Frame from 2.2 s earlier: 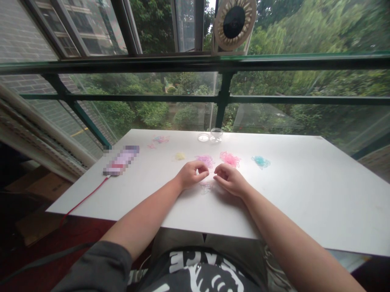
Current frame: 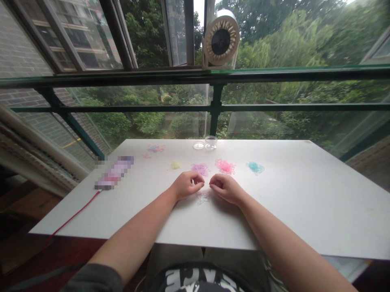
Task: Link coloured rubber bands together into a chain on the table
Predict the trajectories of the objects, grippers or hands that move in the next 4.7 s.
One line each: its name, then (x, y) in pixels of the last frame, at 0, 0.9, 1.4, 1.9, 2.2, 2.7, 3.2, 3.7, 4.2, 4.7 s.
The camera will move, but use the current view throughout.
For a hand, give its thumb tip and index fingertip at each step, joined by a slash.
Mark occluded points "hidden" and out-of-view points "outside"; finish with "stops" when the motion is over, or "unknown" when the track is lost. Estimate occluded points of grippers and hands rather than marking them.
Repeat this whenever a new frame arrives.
left hand: (203, 184)/(203, 184) (203, 185)/(203, 184) (203, 186)/(204, 185) (203, 186)/(205, 186) (202, 186)/(204, 186) (203, 186)/(204, 187) (203, 186)/(204, 187) (203, 186)/(204, 187) (174, 167)/(175, 167) (171, 167)/(173, 165)

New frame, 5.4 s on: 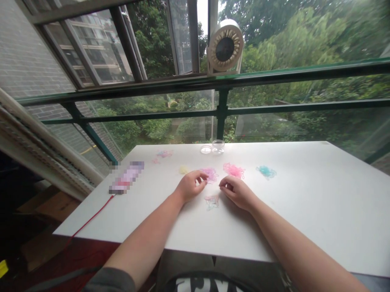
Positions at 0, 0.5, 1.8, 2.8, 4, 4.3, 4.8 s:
left hand: (204, 182)/(207, 178) (214, 190)/(217, 188) (212, 189)/(213, 190) (214, 191)/(215, 193) (212, 191)/(212, 192) (208, 188)/(209, 189) (191, 174)/(192, 174)
right hand: (224, 189)/(221, 188) (220, 190)/(221, 189) (223, 191)/(221, 192) (227, 196)/(228, 195) (221, 192)/(221, 193) (223, 192)/(222, 193) (222, 197)/(215, 195)

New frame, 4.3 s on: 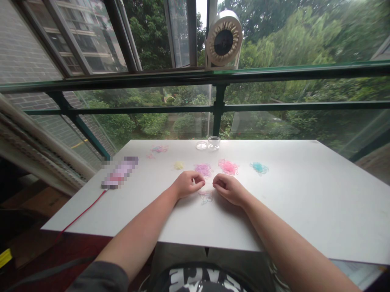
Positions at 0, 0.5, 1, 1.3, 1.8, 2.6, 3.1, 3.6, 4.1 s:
left hand: (203, 183)/(204, 184) (186, 169)/(186, 169) (175, 168)/(176, 168) (176, 169)/(176, 168) (175, 166)/(177, 165) (171, 165)/(173, 163) (169, 160)/(172, 158) (211, 190)/(212, 185) (211, 188)/(211, 186)
right hand: (217, 187)/(216, 188) (216, 192)/(209, 190) (214, 192)/(209, 193) (214, 191)/(212, 193) (216, 189)/(216, 191) (218, 188)/(214, 187) stops

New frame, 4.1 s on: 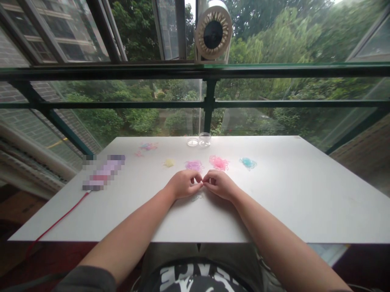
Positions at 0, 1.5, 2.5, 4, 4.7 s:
left hand: (201, 185)/(201, 183) (198, 184)/(199, 185) (198, 185)/(198, 185) (192, 177)/(193, 179) (162, 165)/(165, 163)

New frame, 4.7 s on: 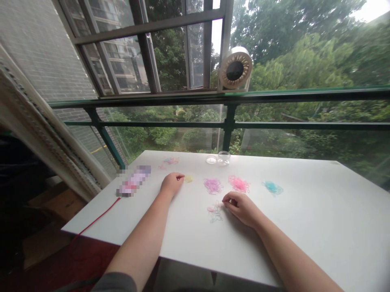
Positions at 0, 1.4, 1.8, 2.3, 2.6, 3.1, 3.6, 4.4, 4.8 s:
left hand: (182, 179)/(184, 177) (180, 176)/(184, 171) (186, 176)/(186, 172) (218, 194)/(218, 195) (216, 193)/(217, 194) (219, 188)/(218, 190) (233, 182)/(233, 183) (214, 178)/(215, 181) (213, 193)/(215, 194)
right hand: (227, 203)/(224, 204) (232, 199)/(228, 198) (235, 195)/(231, 195) (238, 191)/(234, 189) (235, 195)/(231, 195) (229, 198)/(222, 193) (224, 205)/(216, 204) (229, 204)/(219, 202) (231, 201)/(226, 196)

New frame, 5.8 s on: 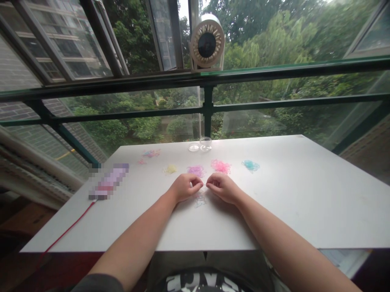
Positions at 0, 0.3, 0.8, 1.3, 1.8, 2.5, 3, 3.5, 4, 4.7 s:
left hand: (201, 185)/(202, 187) (196, 179)/(197, 180) (191, 172)/(193, 170) (198, 184)/(201, 183) (202, 190)/(204, 189) (201, 187)/(202, 188) (201, 186)/(202, 187) (201, 186)/(201, 187) (201, 185)/(201, 187) (163, 171)/(164, 171)

